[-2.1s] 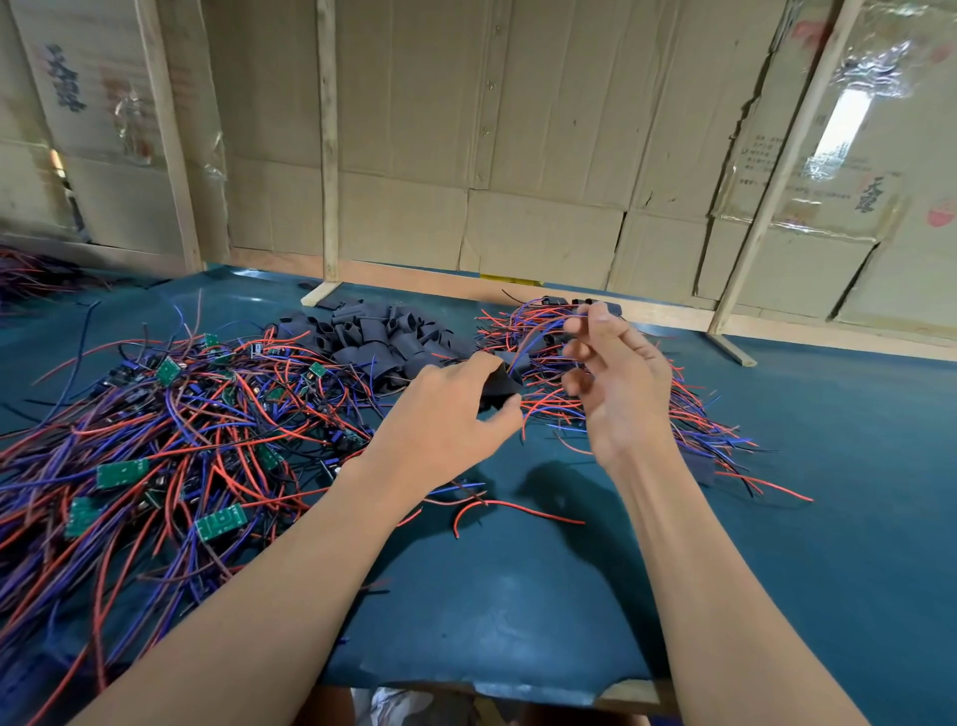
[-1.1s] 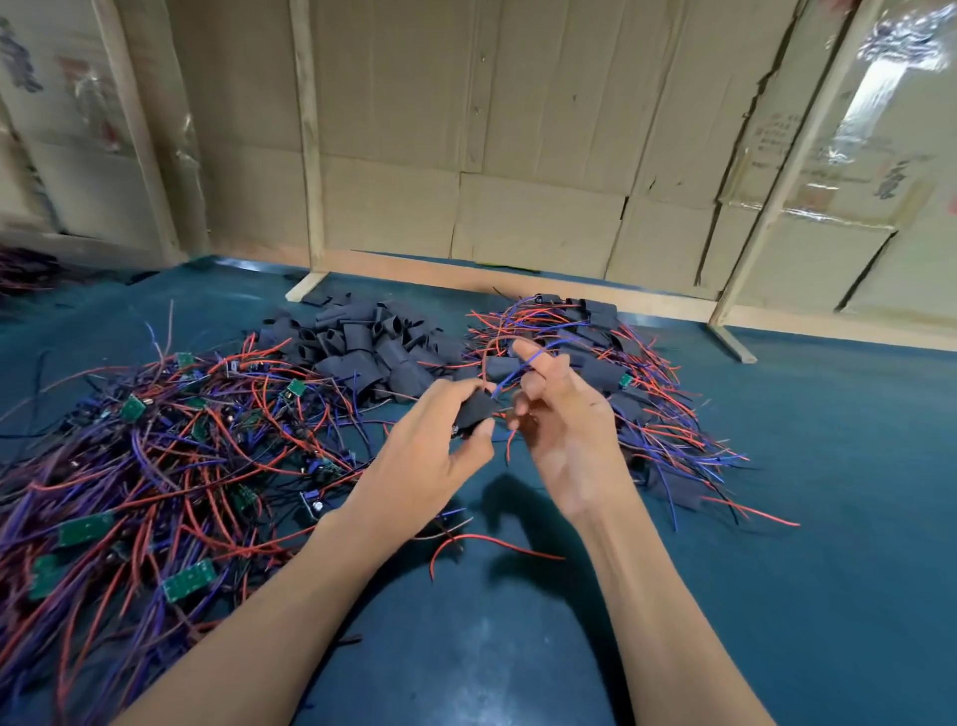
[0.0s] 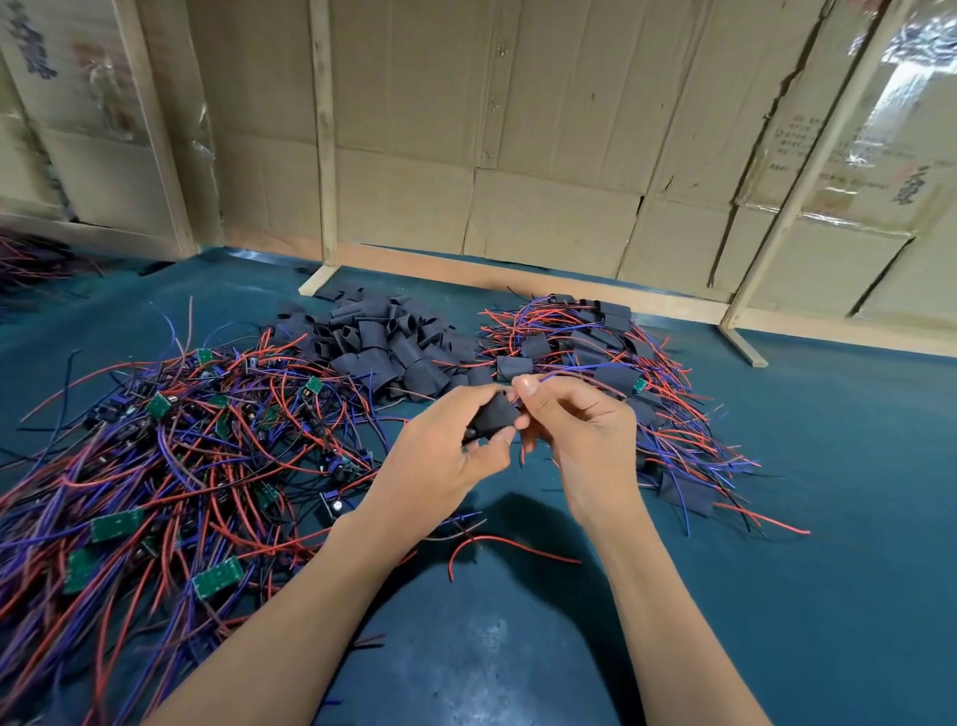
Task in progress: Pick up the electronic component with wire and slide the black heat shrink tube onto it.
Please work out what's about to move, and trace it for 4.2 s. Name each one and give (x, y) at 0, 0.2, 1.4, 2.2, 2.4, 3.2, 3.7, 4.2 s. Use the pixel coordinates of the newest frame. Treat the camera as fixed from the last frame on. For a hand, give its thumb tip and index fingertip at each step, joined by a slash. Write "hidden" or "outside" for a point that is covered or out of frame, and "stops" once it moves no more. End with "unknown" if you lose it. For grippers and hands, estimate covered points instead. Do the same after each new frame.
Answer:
small circuit board with wires: (508, 395) (511, 395) (507, 407) (473, 431) (479, 428) (519, 396) (514, 395) (507, 407)
left hand: (506, 435)/(517, 397) (509, 435)/(518, 390) (501, 438)/(502, 406) (516, 445)/(504, 382) (523, 431)/(510, 375) (499, 407)/(513, 388) (495, 419)/(490, 371) (498, 427)/(485, 404)
right hand: (524, 377)/(514, 394) (522, 378)/(515, 394) (517, 394)/(516, 380) (533, 384)/(529, 380) (540, 379)/(536, 378) (557, 371)/(554, 385) (550, 376)/(547, 379) (553, 378)/(545, 387)

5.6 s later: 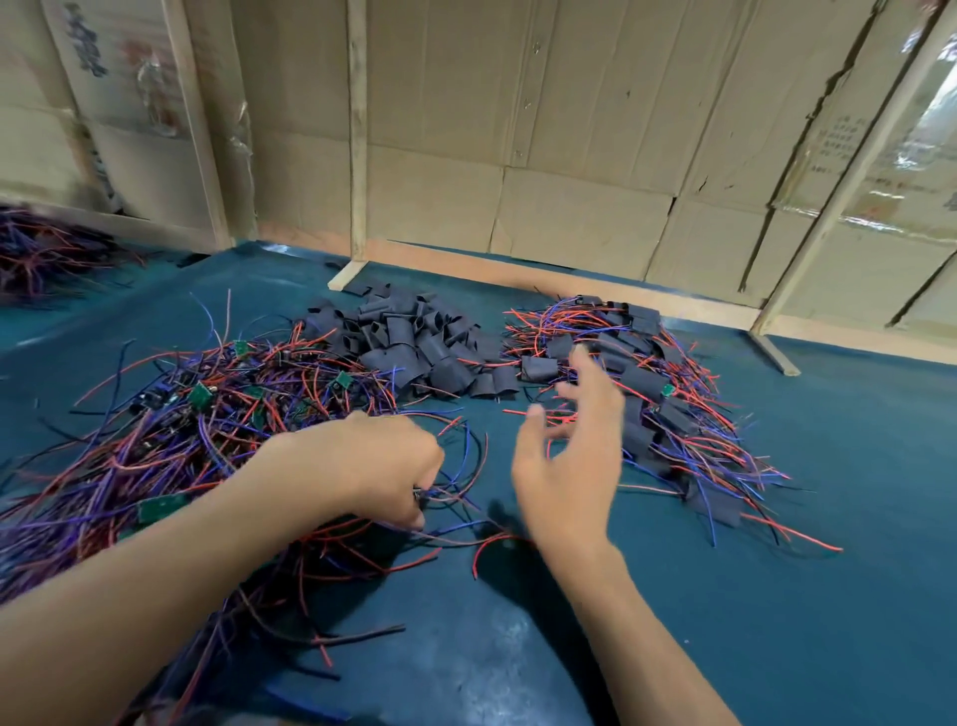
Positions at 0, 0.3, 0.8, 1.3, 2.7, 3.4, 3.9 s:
small circuit board with wires: (423, 494) (457, 430) (494, 344) (410, 361) (548, 395) (558, 402) (561, 412)
black heat shrink tube: hidden hidden hidden (496, 384) (612, 382) (635, 394) (626, 390)
left hand: (425, 518)/(425, 486) (459, 439)/(458, 437) (496, 340)/(499, 337) (415, 344)/(430, 330) (525, 402)/(556, 373) (548, 403)/(555, 393) (566, 414)/(559, 405)
right hand: (539, 408)/(583, 348) (551, 412)/(574, 356) (547, 408)/(554, 376) (489, 391)/(501, 377) (570, 356)/(581, 378) (675, 361)/(623, 389) (700, 365)/(609, 376)

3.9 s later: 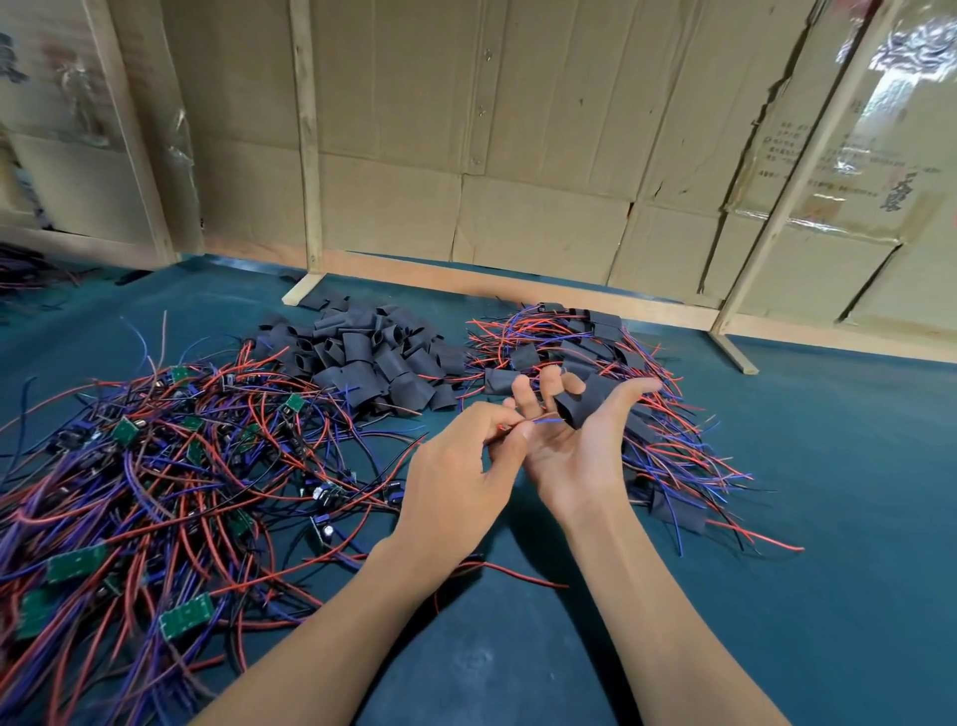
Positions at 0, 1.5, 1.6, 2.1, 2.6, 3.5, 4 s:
small circuit board with wires: (520, 428) hidden hidden (501, 427) (518, 472) (538, 480) (533, 421)
black heat shrink tube: (586, 401) (520, 406) (519, 416) (518, 409) (532, 428) (540, 443) (535, 410)
left hand: (525, 431)/(519, 421) (518, 435)/(506, 380) (526, 441)/(515, 386) (534, 437)/(515, 393) (529, 423)/(575, 449) (539, 440)/(581, 466) (550, 428)/(548, 428)
right hand: (658, 373)/(568, 387) (538, 365)/(503, 349) (546, 355)/(510, 344) (536, 315)/(519, 353) (568, 343)/(549, 351) (549, 369)/(558, 394) (570, 352)/(547, 387)

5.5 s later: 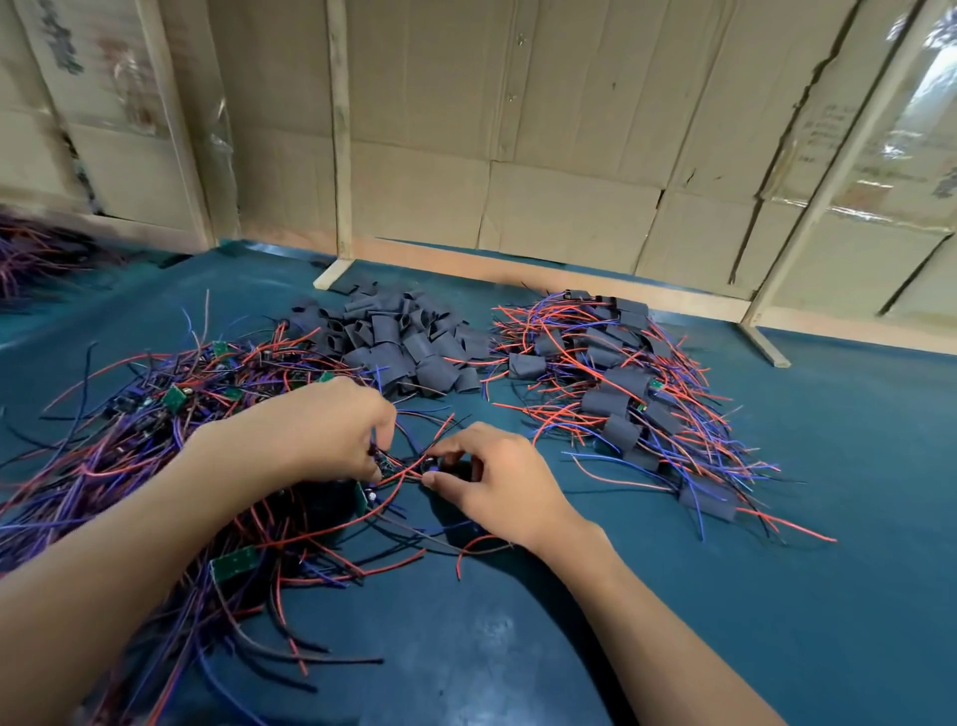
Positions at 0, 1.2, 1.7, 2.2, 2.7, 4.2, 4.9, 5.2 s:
small circuit board with wires: (375, 454) (477, 324) (422, 334) (438, 342) (493, 369) (483, 377) (547, 410) (546, 417)
black heat shrink tube: hidden hidden hidden hidden (572, 383) (574, 382) (621, 392) (618, 393)
left hand: (386, 475)/(386, 445) (475, 332)/(500, 310) (432, 326)/(436, 306) (441, 324)/(449, 326) (504, 363)/(503, 363) (480, 346)/(499, 323) (566, 399)/(569, 393) (569, 408)/(576, 398)
right hand: (424, 474)/(428, 455) (528, 389)/(509, 369) (496, 376)/(487, 363) (471, 381)/(479, 380) (570, 380)/(575, 372) (541, 383)/(550, 364) (711, 359)/(633, 357) (707, 363)/(629, 358)

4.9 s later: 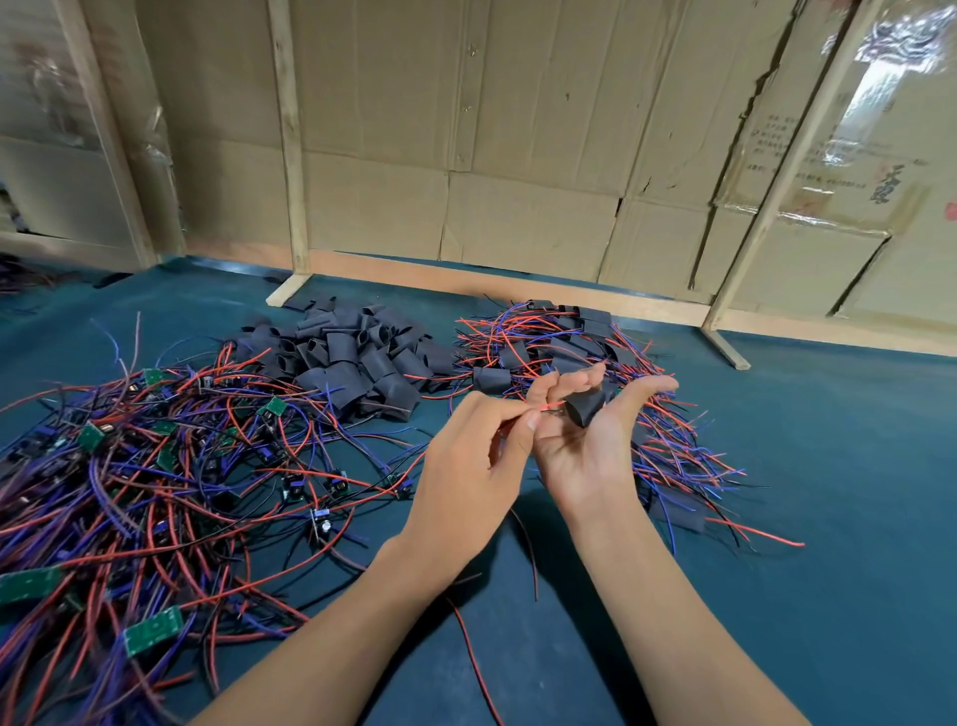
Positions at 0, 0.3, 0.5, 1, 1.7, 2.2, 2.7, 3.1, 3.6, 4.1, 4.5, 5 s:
small circuit board with wires: (508, 428) (509, 436) (509, 436) (511, 444) (503, 435) (496, 421) (477, 421) (479, 440) (493, 458) (488, 485) (485, 490) (496, 501)
black heat shrink tube: (585, 406) (582, 406) (580, 409) (575, 413) (565, 411) (528, 384) (523, 372) (517, 388) (538, 372) (542, 376) (525, 388) (496, 401)
left hand: (528, 416)/(531, 410) (532, 426)/(538, 414) (535, 426)/(538, 417) (526, 432)/(529, 428) (527, 418)/(530, 414) (538, 417)/(509, 383) (499, 391)/(505, 394) (499, 402)/(502, 400) (500, 415)/(513, 374) (511, 410)/(521, 398) (502, 405)/(491, 380) (529, 405)/(511, 377)
right hand: (672, 368)/(595, 369) (669, 372)/(591, 370) (663, 372)/(584, 371) (658, 376)/(580, 372) (644, 363)/(567, 384) (569, 356)/(509, 373) (537, 355)/(497, 348) (534, 368)/(510, 347) (534, 377)/(530, 365) (542, 385)/(528, 372) (508, 392)/(509, 397) (489, 427)/(501, 433)

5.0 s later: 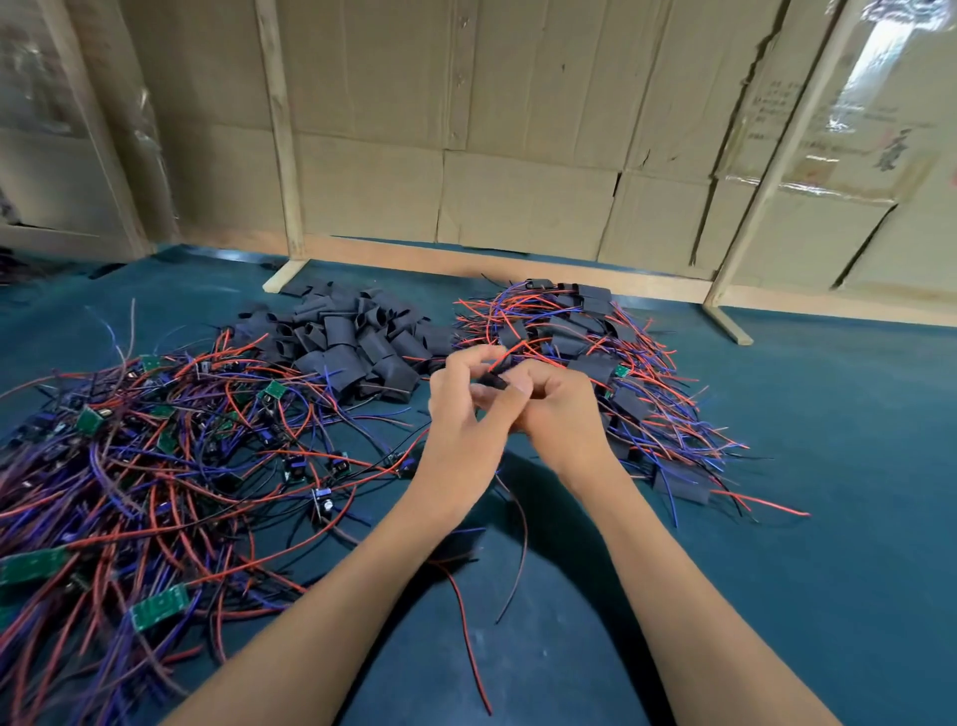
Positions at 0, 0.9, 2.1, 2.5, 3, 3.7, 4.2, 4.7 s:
small circuit board with wires: (496, 476) (486, 428) (505, 427) (505, 430) (508, 413) hidden hidden hidden
black heat shrink tube: (495, 379) (509, 403) (521, 406) (517, 398) (525, 378) hidden hidden hidden
left hand: (528, 379)/(509, 353) (495, 366)/(507, 344) (501, 392)/(502, 397) (504, 395)/(514, 410) (501, 384)/(512, 385) (457, 357)/(455, 324) (372, 373)/(381, 365) (392, 336)/(382, 336)
right hand: (488, 405)/(500, 409) (474, 410)/(474, 407) (511, 363)/(535, 403) (503, 367)/(494, 384) (524, 349)/(500, 363) (575, 358)/(567, 377) (498, 395)/(502, 412) (424, 447)/(414, 425)

